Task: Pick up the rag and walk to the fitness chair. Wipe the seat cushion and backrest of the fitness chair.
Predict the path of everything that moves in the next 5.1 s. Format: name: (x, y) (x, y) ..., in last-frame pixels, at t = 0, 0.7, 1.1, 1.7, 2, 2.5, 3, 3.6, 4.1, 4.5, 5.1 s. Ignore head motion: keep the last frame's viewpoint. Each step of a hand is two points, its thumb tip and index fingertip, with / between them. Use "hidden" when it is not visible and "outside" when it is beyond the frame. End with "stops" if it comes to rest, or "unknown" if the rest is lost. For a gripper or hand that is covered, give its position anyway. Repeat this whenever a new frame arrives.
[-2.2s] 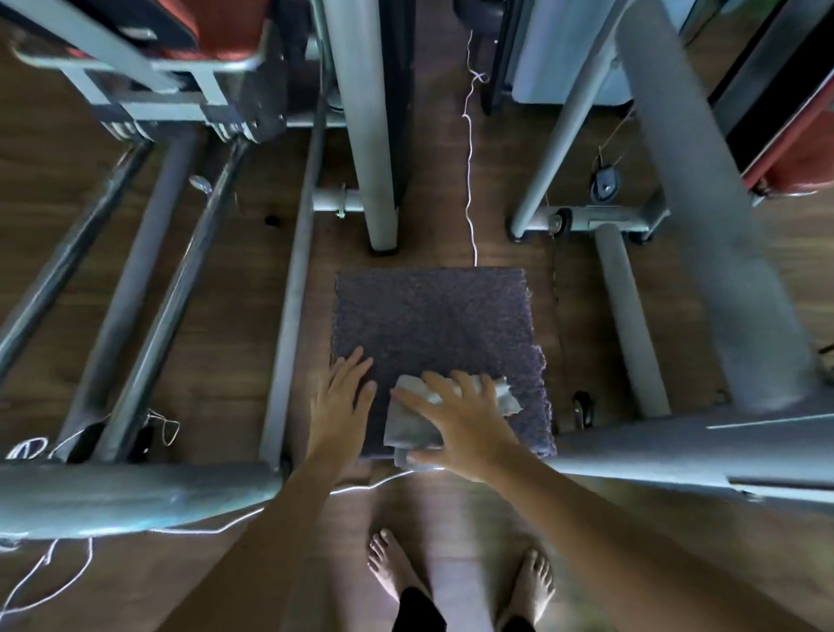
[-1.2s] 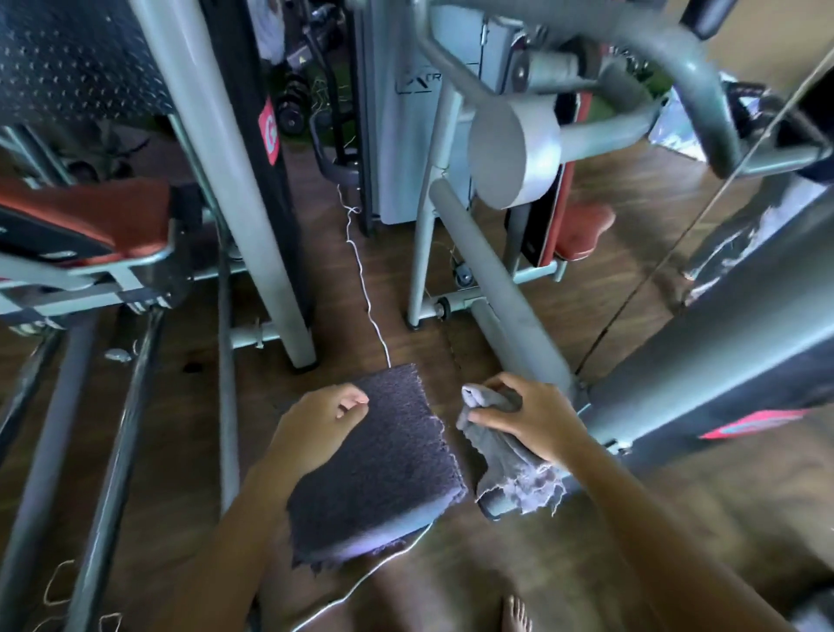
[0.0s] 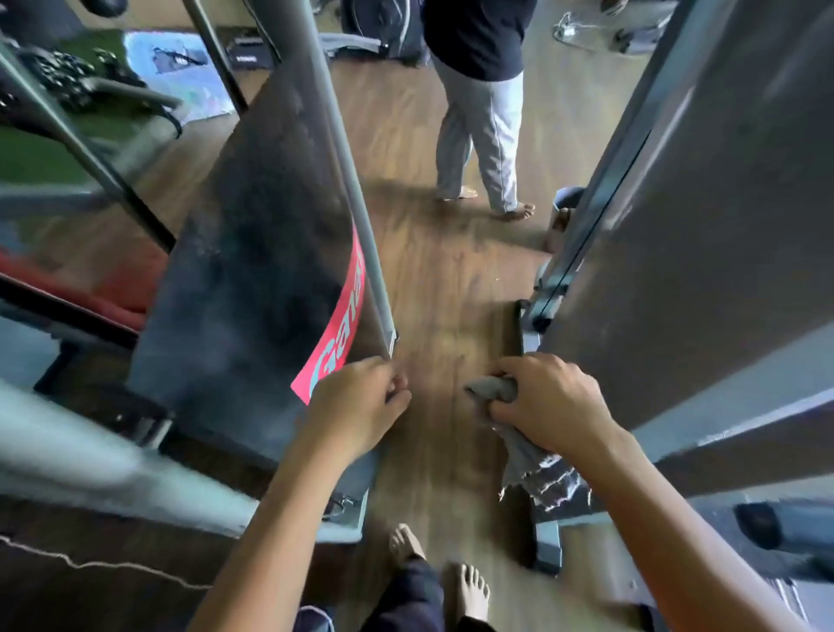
gray rag: (529, 446) (496, 313) (485, 244) (483, 149) (464, 109) (440, 56) (397, 29) (292, 16) (213, 6) (168, 40) (114, 116)
left hand: (405, 381)/(402, 380) (409, 268)/(408, 265) (414, 209)/(416, 215) (425, 128)/(426, 132) (405, 102)/(406, 106) (379, 63)/(380, 65) (337, 52)/(336, 57) (243, 45)/(244, 50) (185, 47)/(181, 54) (174, 88)/(174, 95) (147, 152)/(151, 158)
right hand: (488, 401)/(487, 376) (473, 275)/(481, 267) (466, 221)/(471, 213) (465, 132)/(472, 129) (445, 94)/(448, 94) (420, 52)/(419, 52) (373, 34)/(367, 33) (267, 21)/(261, 22) (195, 19)/(195, 21) (161, 57)/(150, 61) (113, 133)/(105, 141)

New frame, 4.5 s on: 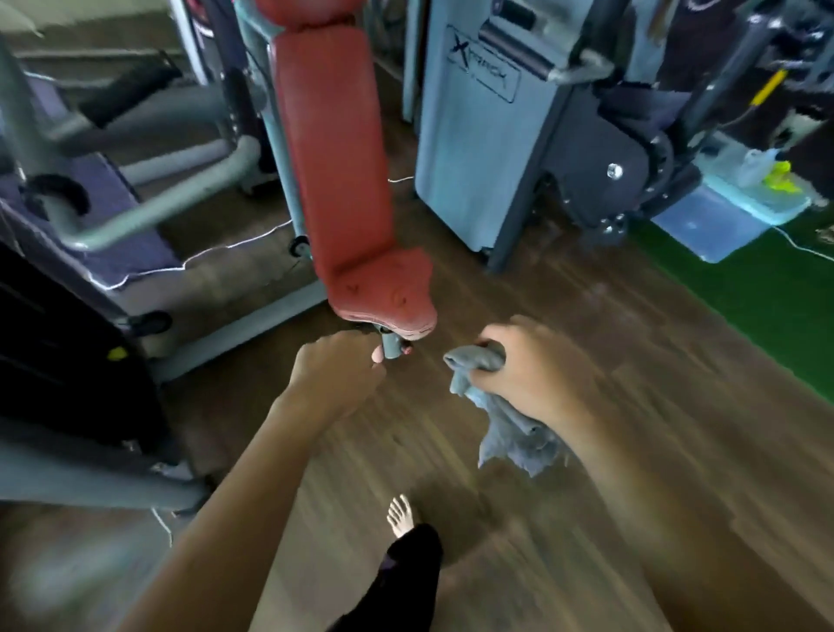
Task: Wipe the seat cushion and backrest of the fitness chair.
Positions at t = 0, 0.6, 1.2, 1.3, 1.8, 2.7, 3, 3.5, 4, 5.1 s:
gray rag: (504, 416) (482, 295) (414, 295) (411, 297) (411, 299) (420, 310) (413, 270) (408, 263) (405, 273) (412, 304)
left hand: (376, 358)/(379, 355) (380, 297)/(378, 302) (370, 306)/(367, 302) (364, 307)/(363, 303) (365, 307)/(364, 304) (371, 302)/(371, 307) (376, 304)/(375, 301) (377, 303)/(374, 300) (375, 304)/(375, 298) (408, 291)/(393, 294)
right hand: (466, 372)/(481, 352) (453, 277)/(448, 265) (396, 291)/(390, 285) (395, 305)/(390, 300) (395, 308)/(387, 300) (410, 315)/(398, 309) (397, 272)/(391, 268) (392, 266)/(386, 262) (387, 276)/(379, 267) (400, 276)/(396, 275)

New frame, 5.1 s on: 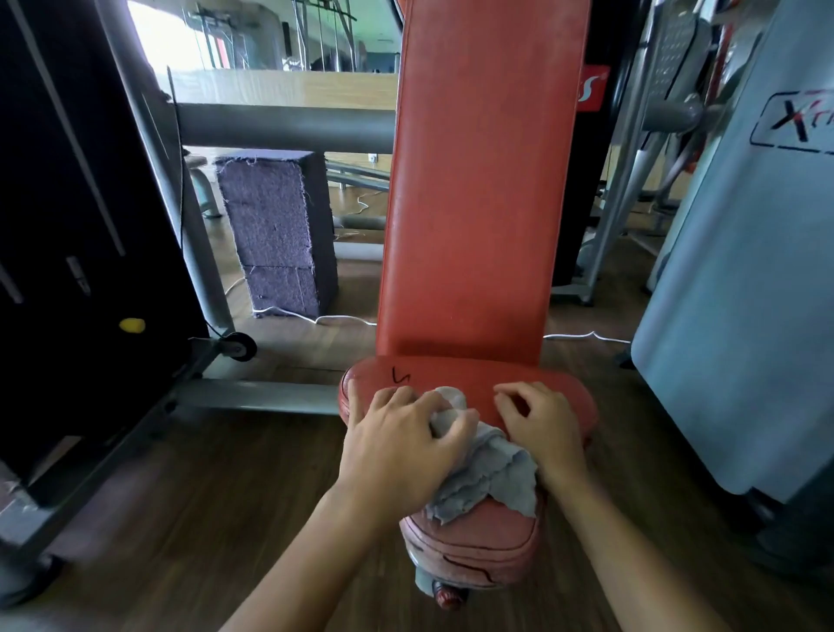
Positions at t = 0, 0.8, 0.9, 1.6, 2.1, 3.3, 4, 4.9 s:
gray rag: (476, 463) (395, 400) (408, 416) (404, 384) (457, 387) (307, 500) (392, 597) (379, 541)
left hand: (471, 411)/(445, 412) (437, 380)/(439, 377) (437, 395)/(444, 390) (437, 362)/(444, 356) (494, 370)/(501, 363) (314, 462)/(316, 440) (412, 567)/(396, 539) (385, 494)/(376, 472)
right hand: (498, 396)/(491, 392) (483, 396)/(480, 376) (485, 396)/(483, 377) (489, 395)/(487, 376) (521, 391)/(522, 357) (414, 445)/(401, 428) (411, 449)/(403, 425) (427, 434)/(426, 410)

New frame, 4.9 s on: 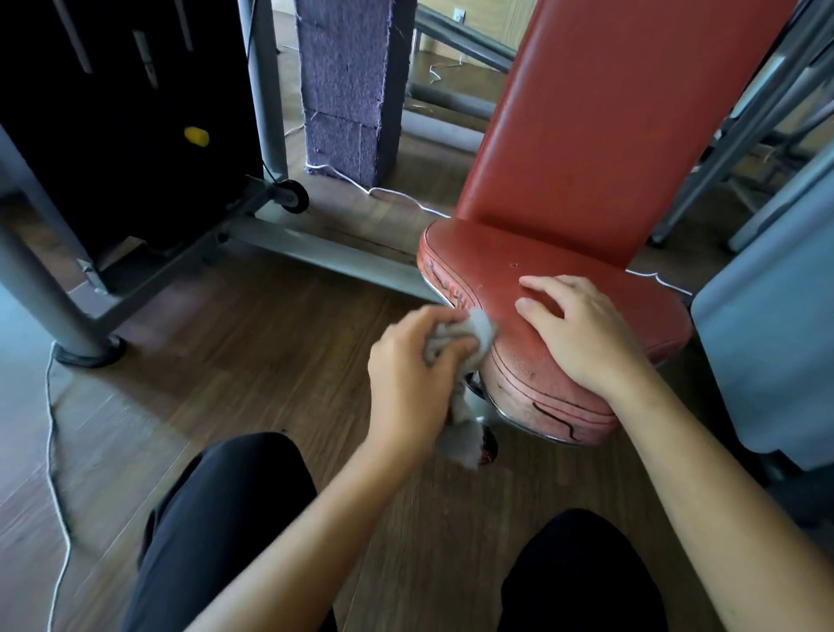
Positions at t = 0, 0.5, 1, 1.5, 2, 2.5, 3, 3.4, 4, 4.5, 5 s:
gray rag: (459, 378) (457, 349) (440, 324) (414, 287) (432, 317) (442, 305) (455, 354) (453, 343) (405, 272) (408, 267) (420, 251)
left hand: (472, 338)/(469, 314) (472, 331)/(467, 310) (445, 305)/(443, 286) (422, 277)/(419, 257) (436, 285)/(432, 266) (457, 297)/(453, 276) (467, 323)/(462, 300) (463, 322)/(460, 299) (405, 254)/(401, 240) (410, 214)/(422, 211) (423, 198)/(442, 201)
right hand: (522, 296)/(519, 276) (520, 292)/(514, 270) (483, 265)/(478, 250) (484, 253)/(476, 233) (481, 254)/(476, 234) (482, 255)/(478, 233) (481, 254)/(478, 234) (480, 255)/(476, 236) (464, 233)/(460, 216) stops

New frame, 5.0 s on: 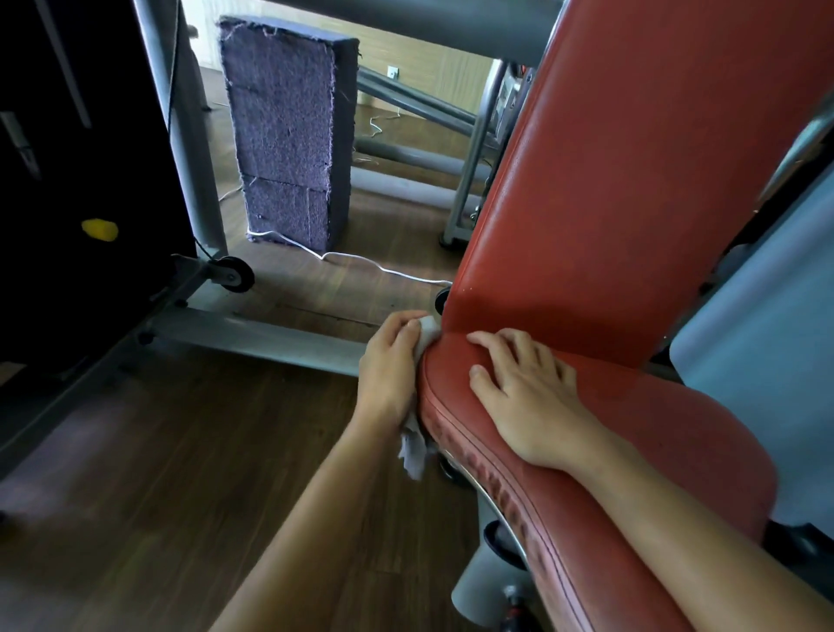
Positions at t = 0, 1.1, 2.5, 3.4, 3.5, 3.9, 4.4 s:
gray rag: (417, 388) (482, 394) outside outside outside outside outside
left hand: (413, 320)/(438, 322) (543, 324)/(546, 330) (582, 431)/(585, 438) (597, 456)/(602, 453) (594, 454)/(600, 450) (605, 455)/(598, 452) (604, 453)/(596, 454)
right hand: (474, 362)/(468, 331) (672, 438)/(662, 380) outside outside outside outside outside

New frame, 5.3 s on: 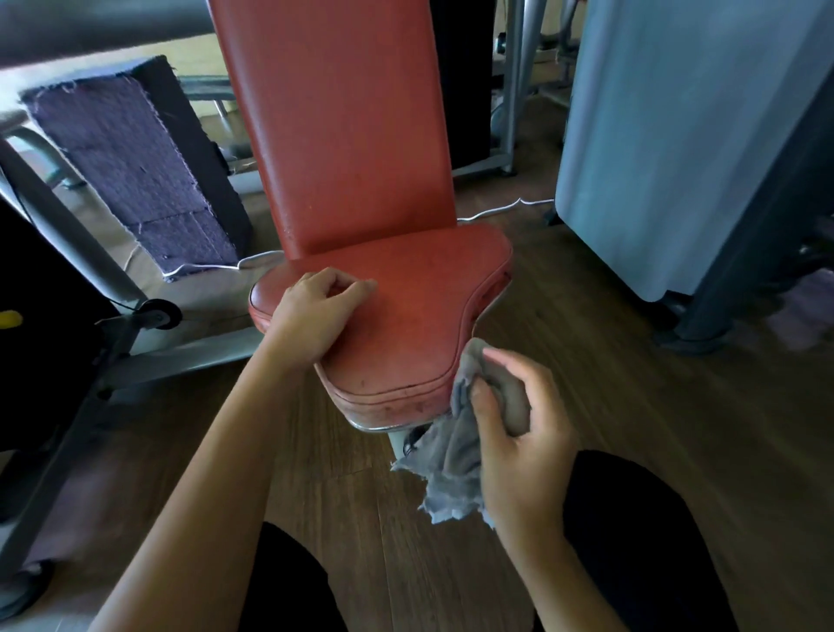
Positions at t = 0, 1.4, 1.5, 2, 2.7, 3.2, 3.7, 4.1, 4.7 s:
gray rag: (464, 433) (502, 304) (488, 327) (484, 349) (497, 321) (508, 312) (511, 302) (520, 300) (521, 280)
left hand: (381, 277)/(377, 288) (388, 273)/(387, 287) (386, 274)/(387, 286) (381, 275)/(387, 281) (392, 272)/(391, 276) (387, 270)/(390, 278) stops
right hand: (477, 374)/(479, 353) (497, 264)/(500, 255) (488, 281)/(494, 274) (486, 299)/(493, 291) (514, 276)/(519, 268) (522, 250)/(516, 251) (513, 245)/(501, 254) (513, 249)/(497, 261) (495, 210)/(497, 235)

